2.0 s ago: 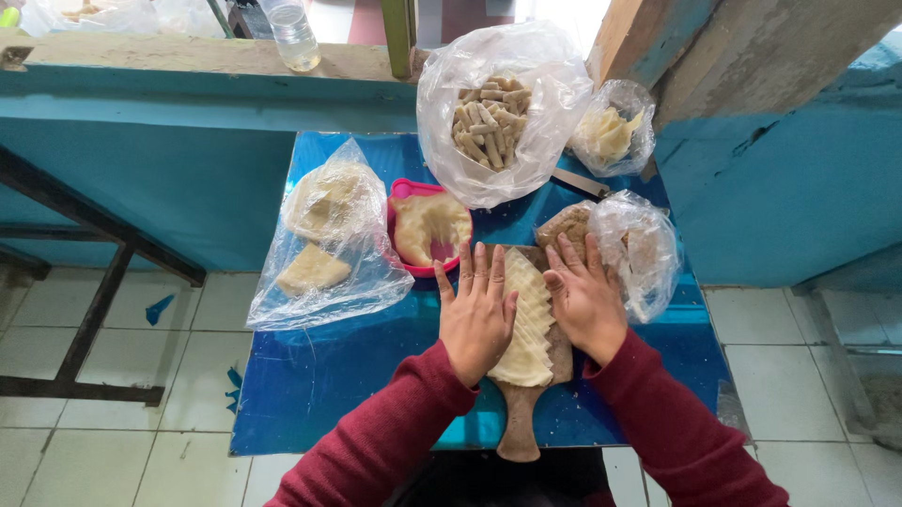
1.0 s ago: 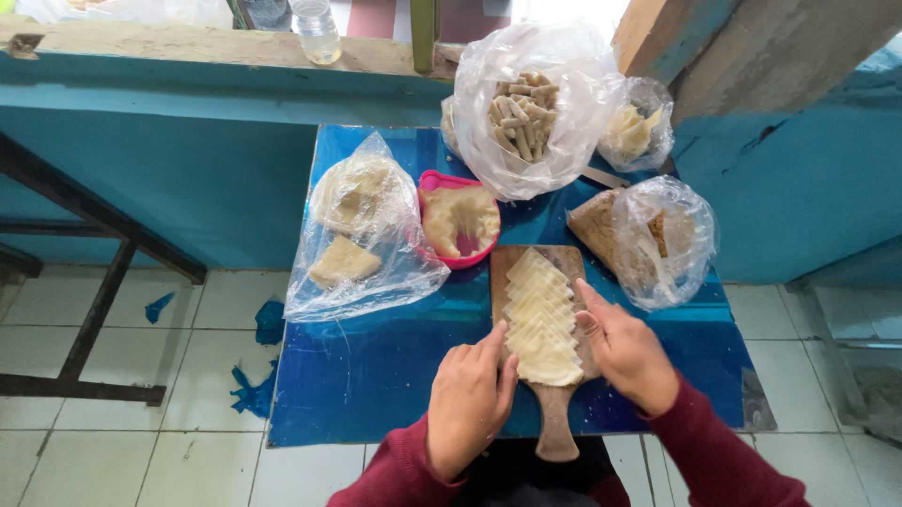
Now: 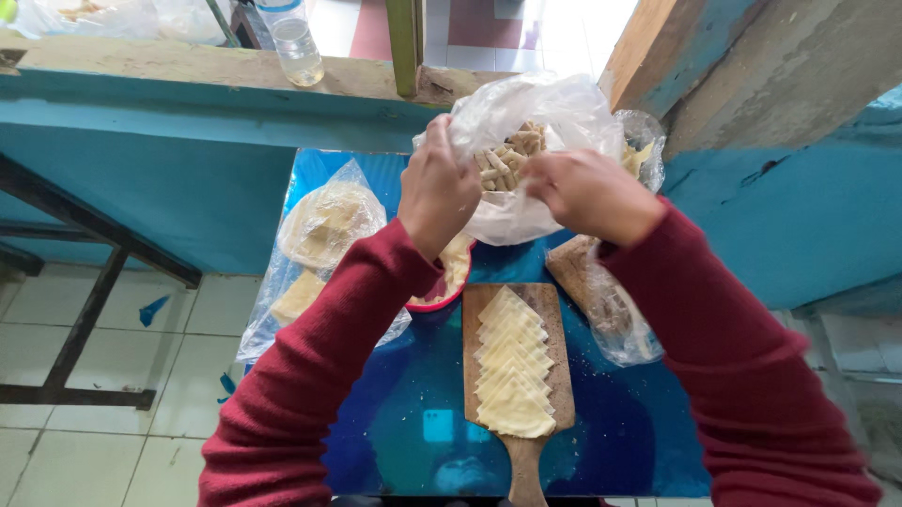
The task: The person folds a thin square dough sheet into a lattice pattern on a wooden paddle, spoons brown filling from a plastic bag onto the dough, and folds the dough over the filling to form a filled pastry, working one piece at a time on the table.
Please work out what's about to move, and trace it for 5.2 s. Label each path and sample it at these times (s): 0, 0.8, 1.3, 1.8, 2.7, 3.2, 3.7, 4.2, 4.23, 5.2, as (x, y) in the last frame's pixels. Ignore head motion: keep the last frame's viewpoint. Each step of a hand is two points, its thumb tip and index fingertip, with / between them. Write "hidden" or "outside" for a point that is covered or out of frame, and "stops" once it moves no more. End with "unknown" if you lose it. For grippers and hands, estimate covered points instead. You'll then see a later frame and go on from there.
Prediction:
large plastic bag of rolled pastries: (521, 158) (492, 145) (489, 123) (483, 158) (490, 164) (497, 187) stops
plastic bag of brown filling: (603, 299) (603, 299) (603, 299) (603, 299) (603, 299) (603, 299) (626, 314) stops
pink bowl with dough: (444, 275) (444, 275) (444, 275) (444, 275) (444, 275) (444, 275) (422, 284) (416, 310) stops
clear plastic bag of dough sheets: (318, 253) (318, 253) (318, 253) (318, 253) (318, 253) (318, 253) (318, 253) (318, 253) (315, 271) (301, 324)
left hand: (463, 157)/(442, 112) (440, 78)/(430, 73) unknown
right hand: (520, 191)/(523, 175) (517, 131)/(551, 104) (528, 38)/(535, 38) unknown

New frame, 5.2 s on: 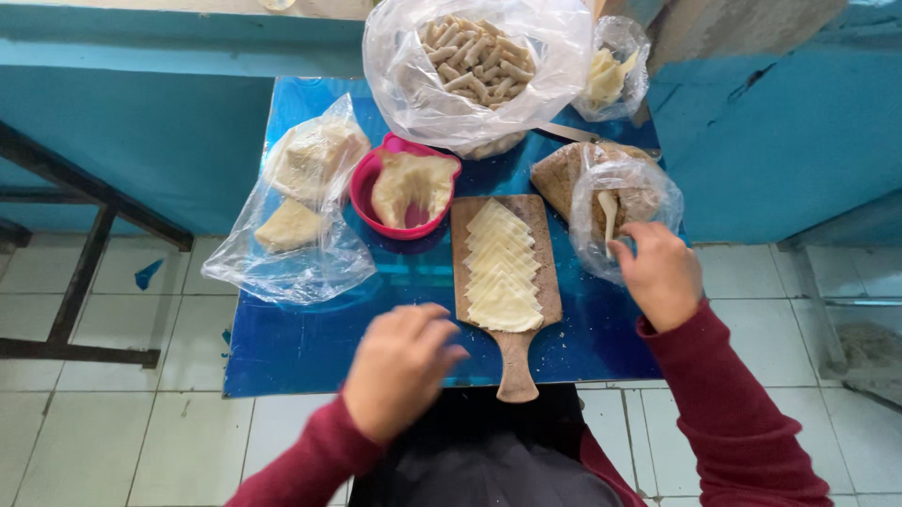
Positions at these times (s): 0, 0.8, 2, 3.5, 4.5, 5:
cream plastic spoon: (609, 220) (603, 216) (621, 198) (581, 275) (542, 300) (545, 306)
left hand: (456, 359)/(448, 331) outside (548, 481)/(557, 443) (479, 316)/(469, 300) (463, 314)/(463, 272) (458, 324)/(463, 279)
right hand: (611, 242)/(623, 231) (594, 253)/(611, 230) (627, 216)/(630, 206) (635, 268)/(619, 268) (572, 311)/(564, 302) (582, 311)/(570, 305)

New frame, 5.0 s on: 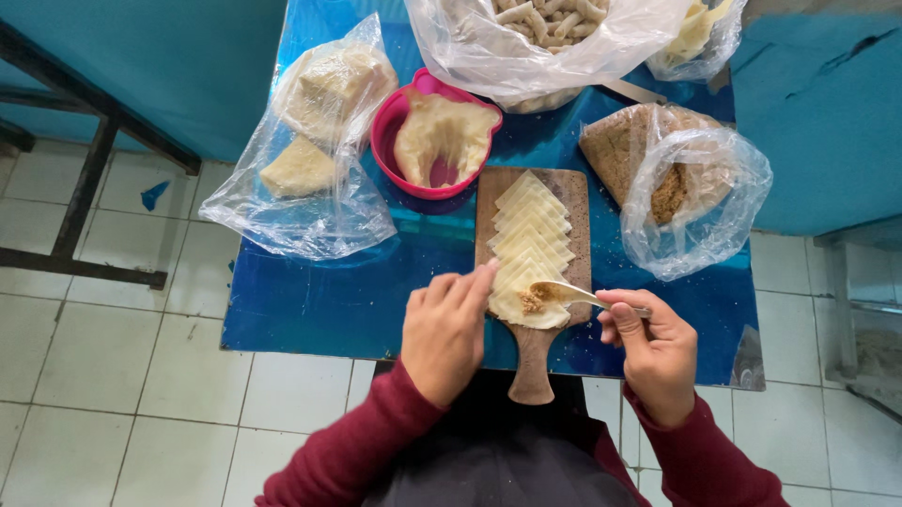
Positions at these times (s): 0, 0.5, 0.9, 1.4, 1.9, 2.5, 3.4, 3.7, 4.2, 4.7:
cream plastic spoon: (574, 294) (571, 297) (582, 294) (666, 238) stops
left hand: (476, 304)/(488, 256) (431, 193)/(430, 190) (427, 198)/(426, 190) (503, 308)/(489, 302) (501, 306)/(490, 300) (501, 304)/(491, 296) (518, 311)/(515, 301) (524, 310)/(529, 276) (521, 310)/(527, 287) (508, 323)/(521, 307)
right hand: (615, 306)/(601, 296) (610, 312)/(599, 301) (641, 303)/(624, 295) (662, 259)/(675, 237) (554, 319)/(568, 317) (545, 315)/(526, 280) (546, 310)/(560, 272) (550, 308)/(567, 271) (548, 311)/(561, 271) (547, 328)/(542, 300)

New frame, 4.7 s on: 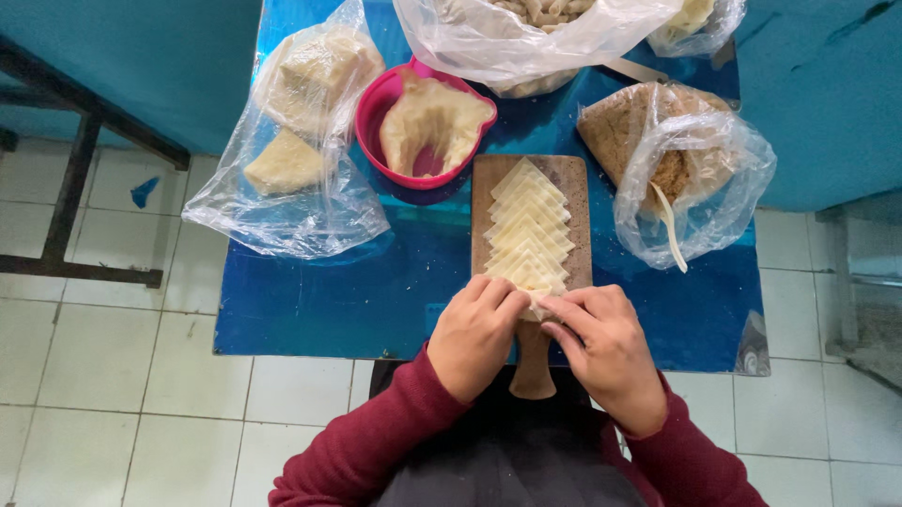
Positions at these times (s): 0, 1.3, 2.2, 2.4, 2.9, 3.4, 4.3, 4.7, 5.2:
thin square dough sheet: (534, 303) (531, 292) (532, 291) (531, 290) (532, 280) (533, 275) (529, 268) (530, 263) (570, 230)
left hand: (510, 320)/(523, 304) (525, 296)/(518, 290) (513, 300)/(519, 291) (512, 300)/(519, 291) (510, 283)/(518, 275) (504, 286)/(517, 272) (515, 278)/(516, 268) (515, 272)/(515, 263) (521, 282)/(511, 243)
right hand: (550, 323)/(544, 296) (537, 292)/(545, 291) (545, 298)/(539, 291) (543, 297)/(537, 289) (545, 283)/(544, 276) (544, 278)/(541, 275) (548, 268)/(542, 261) (551, 283)/(535, 257) (559, 229)/(559, 215)

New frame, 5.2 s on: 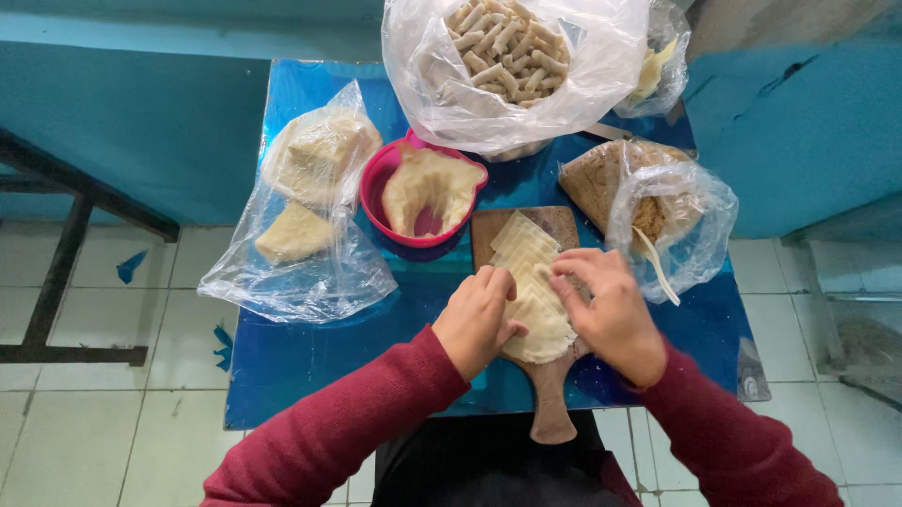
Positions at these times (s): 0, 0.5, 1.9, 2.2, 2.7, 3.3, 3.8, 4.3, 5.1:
cream plastic spoon: (655, 263) (655, 263) (670, 228) (687, 238) (575, 314) (573, 314) (661, 252) (638, 267) (638, 267)
thin square dough sheet: (564, 279) (520, 55) hidden hidden hidden hidden hidden hidden hidden
thin square dough sheet: (540, 338) (540, 338) (540, 338) (540, 338) (540, 338) (540, 338) (535, 319) stops
left hand: (522, 331)/(510, 295) (525, 329)/(510, 292) (511, 371)/(508, 316) (512, 346)/(503, 302) (503, 326)/(488, 314) (503, 324)/(492, 315) (517, 321)/(514, 315) (520, 325)/(529, 307) (516, 339)/(538, 320)
right hand: (554, 279)/(552, 266) (554, 30)/outside (693, 218)/(681, 219) (739, 241)/(723, 241) (614, 313)/(600, 311) (606, 324)/(598, 316) (697, 260)/(685, 255) (560, 333)/(569, 326) (554, 334)/(550, 314)

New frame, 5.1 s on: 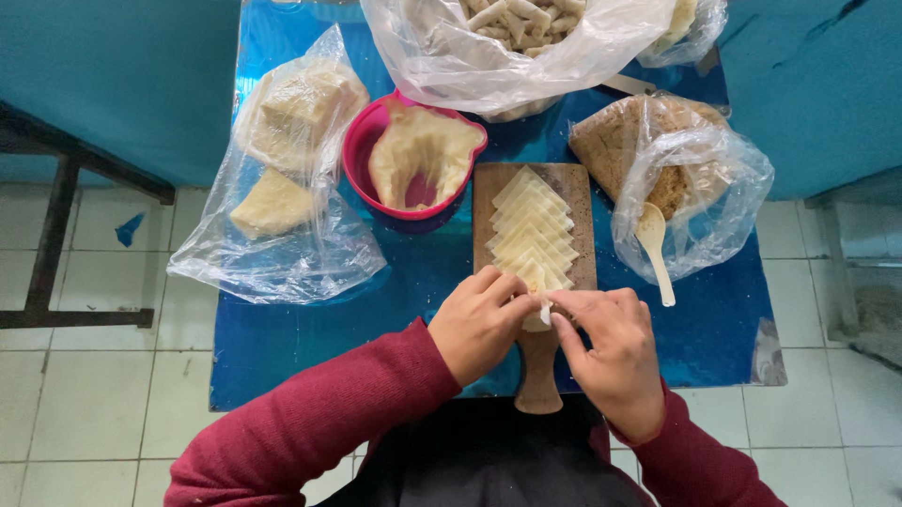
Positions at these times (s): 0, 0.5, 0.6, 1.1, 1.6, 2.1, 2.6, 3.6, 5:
left hand: (517, 323)/(542, 305) (514, 320)/(532, 312) (514, 320)/(532, 313) (534, 341)/(530, 310) (532, 334)/(529, 311) (533, 334)/(534, 308) (527, 301)/(522, 294) (516, 310)/(522, 292) (519, 300)/(524, 288)
right hand: (558, 319)/(554, 299) (580, 315)/(562, 298) (576, 322)/(558, 302) (554, 329)/(549, 308) (554, 326)/(549, 304) (551, 320)/(543, 300) (542, 302)/(551, 294) (546, 308)/(548, 291) (541, 311)/(547, 289)

